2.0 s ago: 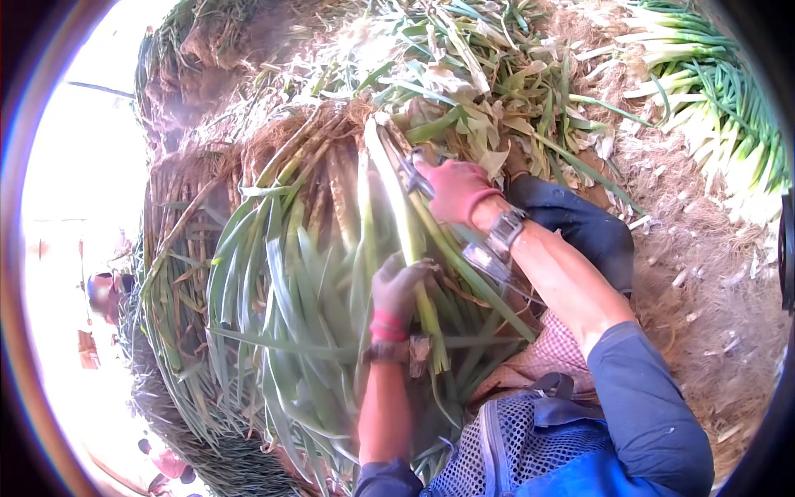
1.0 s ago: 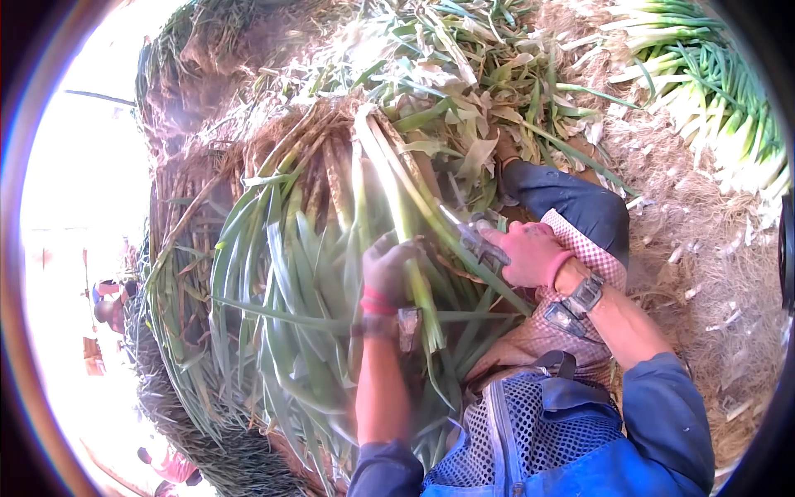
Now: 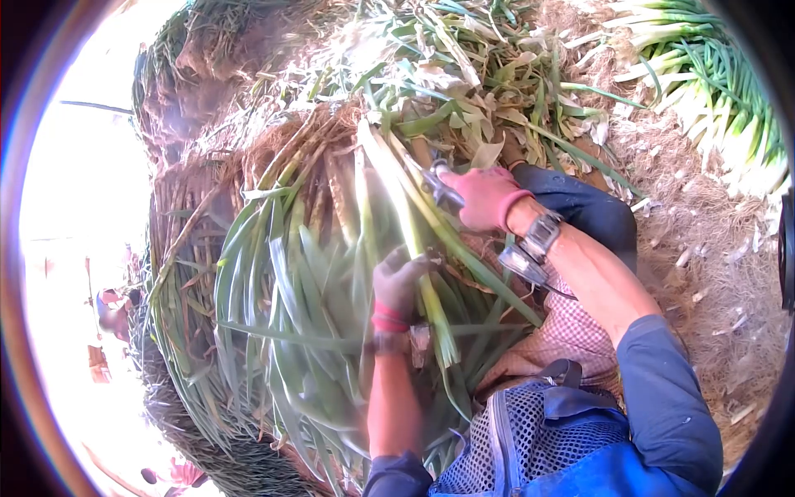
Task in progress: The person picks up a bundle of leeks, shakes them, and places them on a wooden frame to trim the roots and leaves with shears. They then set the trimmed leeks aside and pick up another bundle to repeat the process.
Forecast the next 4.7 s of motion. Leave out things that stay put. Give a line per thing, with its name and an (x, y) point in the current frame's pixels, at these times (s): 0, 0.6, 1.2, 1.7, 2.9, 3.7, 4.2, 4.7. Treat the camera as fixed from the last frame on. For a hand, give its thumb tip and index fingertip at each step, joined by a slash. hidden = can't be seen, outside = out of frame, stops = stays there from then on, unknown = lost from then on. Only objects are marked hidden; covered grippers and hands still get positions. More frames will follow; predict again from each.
metal air blow gun: (441, 188) (476, 205) (487, 257) (469, 237) (484, 262) (484, 270) (479, 239) (465, 184)
leek: (417, 255) (438, 256) (471, 211) (471, 211) hidden hidden hidden hidden
leek: (368, 236) (368, 236) (405, 235) (419, 233) (427, 238) (425, 236) (435, 242) (434, 232)
left hand: (420, 256)/(425, 246) (450, 263)/(446, 251) (434, 252)/(431, 229) (423, 255)/(406, 243) (426, 245)/(416, 256) (422, 241)/(412, 256) (420, 238)/(408, 250) (439, 253)/(404, 241)
right hand: (472, 204)/(448, 164) (506, 237)/(489, 193) (513, 297)/(499, 238) (490, 273)/(482, 218) (503, 296)/(493, 241) (505, 301)/(489, 248) (497, 268)/(488, 219) (478, 208)/(475, 172)

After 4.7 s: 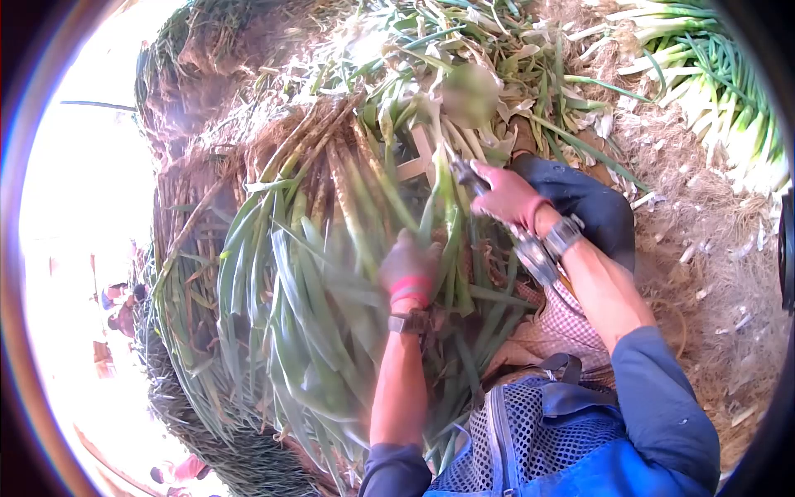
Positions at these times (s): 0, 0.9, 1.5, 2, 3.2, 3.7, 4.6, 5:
metal air blow gun: (466, 175) (468, 245) (469, 254) (406, 186) (478, 212) (452, 225) (427, 171) (435, 176)
leek: (435, 224) (482, 215) (482, 215) hidden hidden hidden hidden hidden
leek: (402, 214) (398, 221) (418, 232) (404, 225) (465, 220) hidden hidden hidden
leek: hidden hidden hidden (259, 190) (259, 190) (304, 176) (364, 208) (367, 215)
left hand: (440, 245)/(404, 233) (428, 225)/(394, 218) (428, 240)/(419, 243) (413, 221)/(411, 218) (484, 259)/(477, 234) (317, 200)/(296, 181) (386, 224)/(357, 233) (379, 233)/(356, 230)
right hand: (478, 200)/(476, 164) (502, 275)/(480, 226) (515, 276)/(481, 245) (433, 196)/(407, 170) (504, 240)/(485, 196) (474, 264)/(457, 214) (435, 199)/(433, 157) (444, 205)/(440, 161)

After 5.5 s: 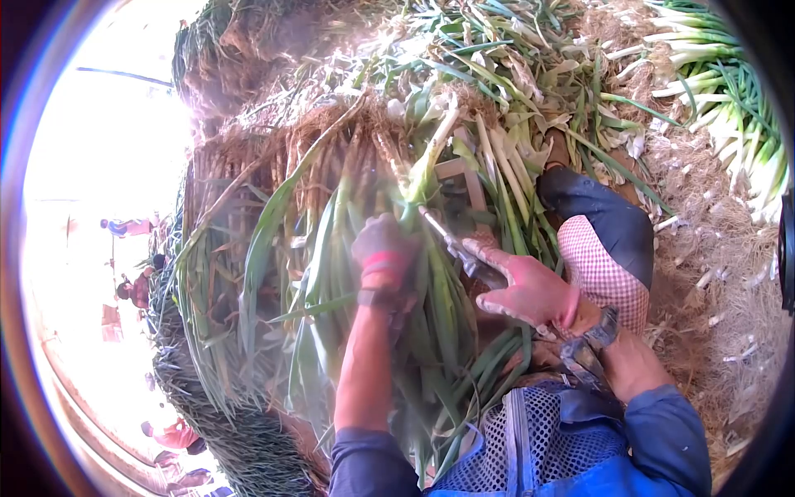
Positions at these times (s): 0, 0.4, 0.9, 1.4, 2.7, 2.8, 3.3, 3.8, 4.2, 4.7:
metal air blow gun: (462, 255) (466, 213) (478, 150) (479, 234) (523, 270) (522, 266) (500, 264) (442, 183) (453, 190) (503, 256)
leek: (411, 211) (412, 212) (420, 206) (423, 210) (444, 226) (453, 234) (508, 215) hidden hidden hidden
leek: hidden hidden hidden hidden (435, 216) (435, 216) (453, 241) (447, 223) (448, 227) (504, 241)
left hand: (422, 232)/(391, 224) (426, 230)/(394, 230) (430, 228)/(403, 224) (431, 236)/(423, 233) (451, 258)/(436, 248) (464, 267)/(441, 257) (486, 262)/(471, 263) (469, 246)/(455, 248) (464, 250)/(456, 250) (529, 285)/(514, 281)
right hand: (484, 294)/(471, 238) (475, 245)/(471, 192) (480, 171)/(482, 137) (489, 261)/(481, 212) (540, 313)/(528, 249) (539, 310)/(526, 248) (531, 294)/(505, 250) (463, 197)/(443, 164) (476, 213)/(460, 179) (529, 287)/(507, 236)

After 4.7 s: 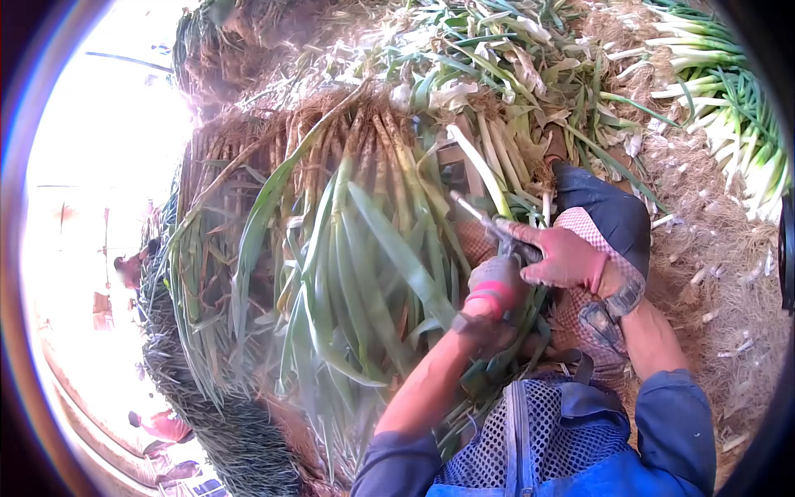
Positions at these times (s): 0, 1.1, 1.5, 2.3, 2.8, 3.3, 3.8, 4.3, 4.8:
metal air blow gun: (503, 237) (457, 211) (479, 238) (418, 148) (474, 215) (514, 251) (477, 152) (471, 193) (492, 204)
leek: (507, 219) (483, 196) (483, 196) (483, 196) (483, 196) (483, 196) hidden hidden hidden
leek: (429, 224) (425, 222) (427, 224) (432, 217) (441, 226) (469, 229) (484, 222) (490, 231) (497, 230)
left hand: (527, 270)/(512, 266) (442, 237)/(427, 237) (440, 236)/(431, 233) (451, 244)/(439, 220) (463, 258)/(449, 229) (484, 263)/(468, 237) (497, 267)/(479, 245) (503, 265)/(486, 248) (509, 275)/(493, 257)
right hand: (529, 269)/(508, 218) (491, 229)/(462, 200) (506, 264)/(477, 220) (439, 167)/(423, 133) (497, 241)/(474, 193) (540, 289)/(518, 231) (495, 174)/(482, 138) (493, 216)/(474, 179) (512, 236)/(494, 188)

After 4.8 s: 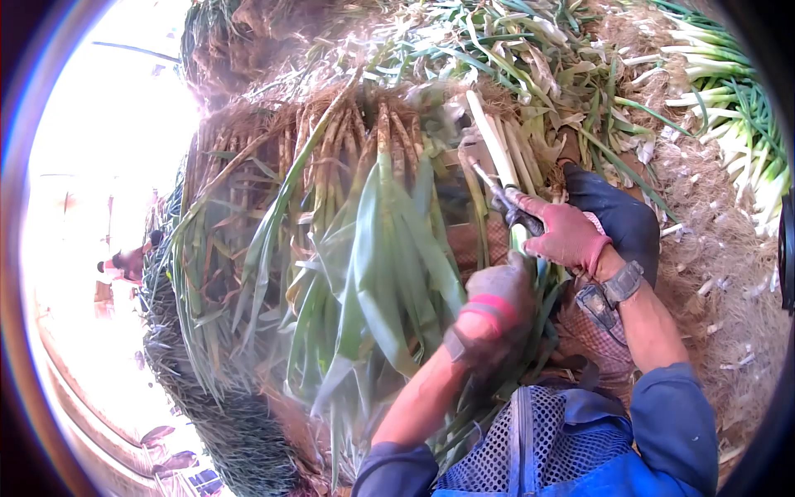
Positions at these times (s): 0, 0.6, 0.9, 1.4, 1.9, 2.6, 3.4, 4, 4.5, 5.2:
metal air blow gun: (512, 209) (453, 228) (427, 188) (403, 137) (426, 172) (517, 275) (524, 253) (483, 260) (463, 226) (463, 220)
leek: (518, 236) (495, 234) stops
leek: (385, 193) (395, 190) (391, 189) (397, 176) (403, 190) (445, 241) (449, 235) (462, 236) stops
left hand: (525, 281)/(509, 262) (405, 221)/(384, 189) (409, 210)/(383, 189) (419, 191)/(386, 190) (420, 205)/(392, 209) (448, 252)/(425, 240) (446, 239)/(437, 221) (439, 237)/(434, 237) (439, 247)/(431, 248) (449, 245)/(432, 246)
right hand: (531, 242)/(514, 191) (475, 259)/(452, 206) (445, 220)/(432, 178) (416, 158)/(406, 122) (445, 199)/(429, 159) (543, 314)/(524, 261) (533, 295)/(521, 236) (504, 291)/(479, 243) (487, 252)/(465, 209) (483, 247)/(463, 207)

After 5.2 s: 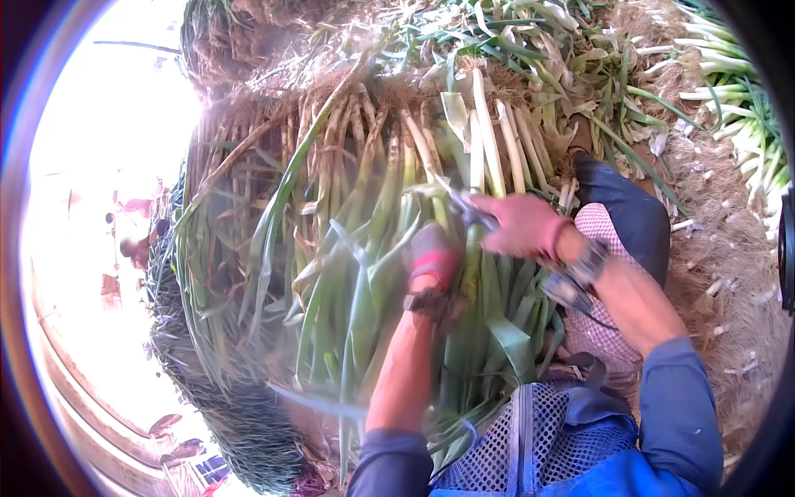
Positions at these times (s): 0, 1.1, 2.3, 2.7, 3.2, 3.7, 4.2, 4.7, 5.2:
metal air blow gun: (472, 212) (474, 193) (499, 265) (490, 249) (498, 279) (455, 227) (423, 157) (442, 176) (471, 216)
leek: (445, 224) (473, 252) (495, 250) (495, 250) (495, 250) (495, 250) hidden hidden hidden
leek: (407, 217) (407, 217) (427, 227) (428, 221) (422, 225) (420, 213) (420, 213) (423, 208) (450, 254)
left hand: (458, 237)/(440, 237) (480, 256)/(463, 251) (432, 240)/(429, 237) (424, 221)/(428, 228) (419, 212)/(421, 217) (281, 130)/(293, 128) (349, 165)/(335, 148) (428, 222)/(410, 212) (461, 285)/(435, 273)
right hand: (493, 241)/(473, 198) (498, 220)/(479, 173) (519, 296)/(496, 241) (514, 286)/(498, 229) (519, 311)/(490, 252) (478, 258)/(460, 210) (440, 175)/(426, 144) (461, 202)/(444, 158) (487, 248)/(473, 194)

